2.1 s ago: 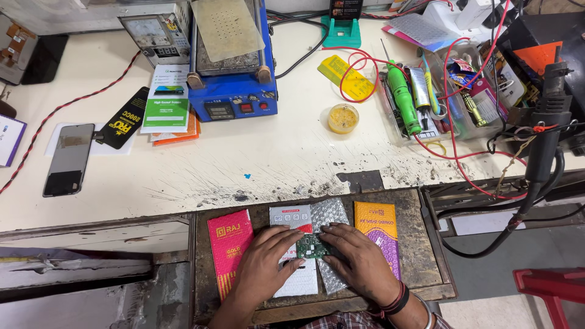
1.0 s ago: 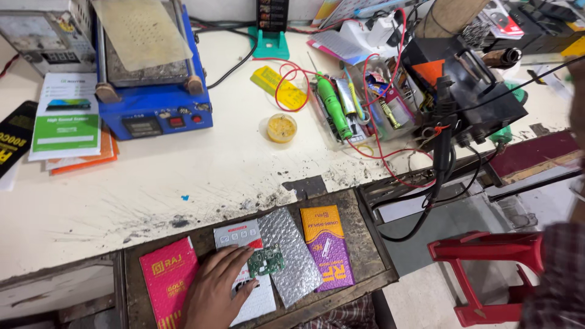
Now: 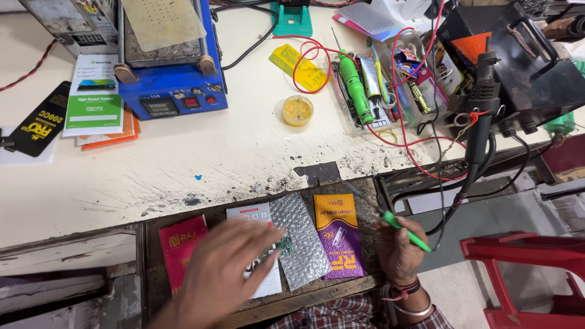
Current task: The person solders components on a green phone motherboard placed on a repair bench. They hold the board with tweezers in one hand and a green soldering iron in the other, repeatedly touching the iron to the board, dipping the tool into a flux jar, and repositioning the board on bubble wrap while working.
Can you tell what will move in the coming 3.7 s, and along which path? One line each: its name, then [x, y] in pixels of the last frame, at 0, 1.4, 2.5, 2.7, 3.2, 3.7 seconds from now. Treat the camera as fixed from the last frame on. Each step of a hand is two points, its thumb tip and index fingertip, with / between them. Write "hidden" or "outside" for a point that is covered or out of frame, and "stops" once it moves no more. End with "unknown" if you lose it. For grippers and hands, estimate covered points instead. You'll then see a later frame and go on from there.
green soldering iron: [391, 220] [407, 223] [408, 225] [404, 226] [366, 230] [340, 217]
metal tweezers: hidden hidden hidden [380, 87] [230, 237] [259, 238]
left hand: [275, 255]/[278, 232] [359, 99]/[360, 102] [431, 44]/[426, 33] [376, 104]/[379, 93] [224, 249]/[223, 230] [257, 269]/[249, 230]
right hand: [404, 234]/[400, 221] [435, 232]/[422, 222] [435, 233]/[421, 223] [424, 234]/[414, 224] [372, 232]/[375, 226] [348, 216]/[346, 212]

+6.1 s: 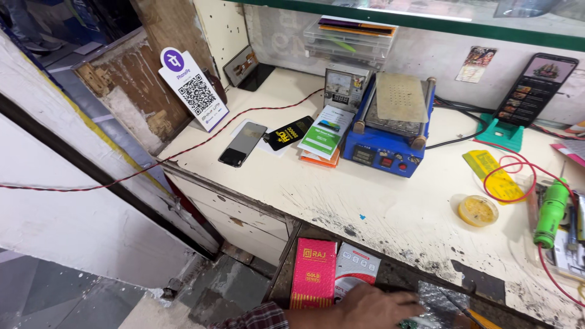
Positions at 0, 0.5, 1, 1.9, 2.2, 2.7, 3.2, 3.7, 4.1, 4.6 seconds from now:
metal tweezers: hidden [406, 302] [407, 304] [393, 284] [383, 291] [378, 286] [384, 296] [387, 295] [378, 288] [377, 284]
green phone motherboard: [411, 324] [402, 315] [402, 317] [403, 320] [403, 320] [403, 320] [398, 320] [397, 316] [396, 309] [396, 308]
bubble wrap pouch: [443, 309] [443, 309] [443, 309] outside outside outside outside stops
white and red LCD packet: [355, 279] [355, 279] [355, 279] [354, 304] [347, 300] stops
orange and purple packet: [484, 321] [484, 321] [484, 321] outside outside outside outside stops
left hand: outside/[417, 309] outside/[394, 294] outside/[397, 293] [386, 292]/[384, 282] [378, 295]/[375, 286] [379, 286]/[381, 289] [389, 297]/[384, 288] [391, 296]/[385, 286] [383, 286]/[377, 278] [383, 284]/[376, 277]

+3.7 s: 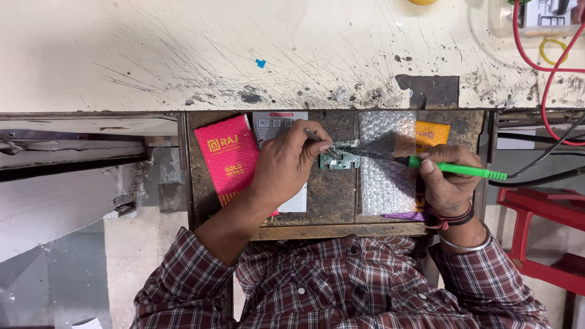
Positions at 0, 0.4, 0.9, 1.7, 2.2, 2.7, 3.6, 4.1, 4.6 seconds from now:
green soldering iron: [417, 163] [413, 160] [401, 149] [402, 147] stops
metal tweezers: [323, 143] [311, 140] [308, 136] stops
left hand: [328, 143]/[318, 133] [316, 136]/[307, 129] stops
right hand: [427, 160]/[427, 159] [422, 158]/[424, 155] [408, 143]/[412, 146] [410, 140]/[414, 148] [412, 139]/[416, 147] [413, 138]/[416, 145] stops

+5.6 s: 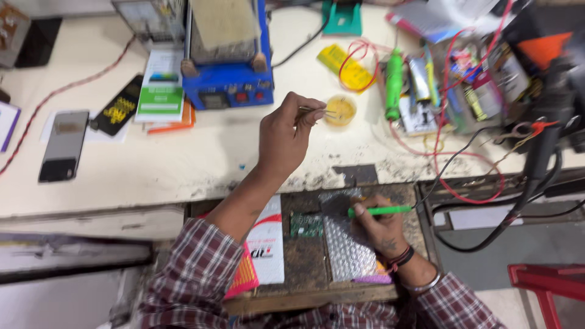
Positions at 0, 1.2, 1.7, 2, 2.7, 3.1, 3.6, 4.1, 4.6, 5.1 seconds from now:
metal tweezers: [318, 111] [266, 129] [260, 135] [257, 140] [84, 184] [257, 140] [263, 137] [262, 134] [249, 143] [260, 220]
small jar of yellow flux: [339, 111] [280, 143] stops
left hand: [317, 114]/[309, 111] [271, 125]/[262, 122] [264, 137]/[260, 129] [259, 141]/[256, 136] [104, 180]/[82, 178] [261, 140]/[256, 137] [267, 136]/[262, 134] [265, 135]/[260, 132] [251, 143]/[243, 140] [266, 221]/[261, 218]

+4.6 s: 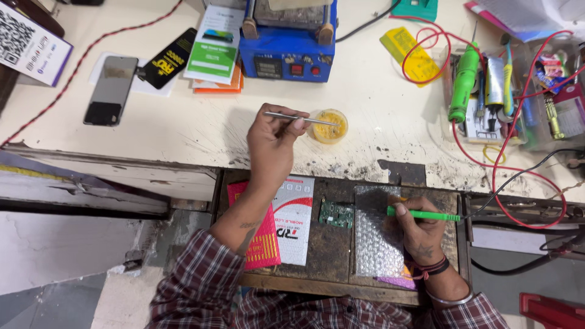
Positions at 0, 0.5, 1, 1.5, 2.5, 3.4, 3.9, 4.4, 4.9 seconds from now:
metal tweezers: [300, 119] [294, 201] [306, 205] [305, 205] [304, 204] [301, 202] [300, 203] [303, 204] [300, 200]
left hand: [302, 119]/[294, 114] [300, 202]/[295, 199] [306, 205]/[301, 202] [305, 206]/[301, 202] [306, 205]/[301, 201] [304, 205]/[300, 202] [302, 207]/[299, 204] [305, 205]/[300, 202] [302, 202]/[299, 199]
right hand: [399, 206]/[401, 211] [398, 210]/[400, 216] [394, 211]/[397, 217] [391, 210]/[394, 216] [391, 209]/[394, 214] [386, 208]/[386, 214] stops

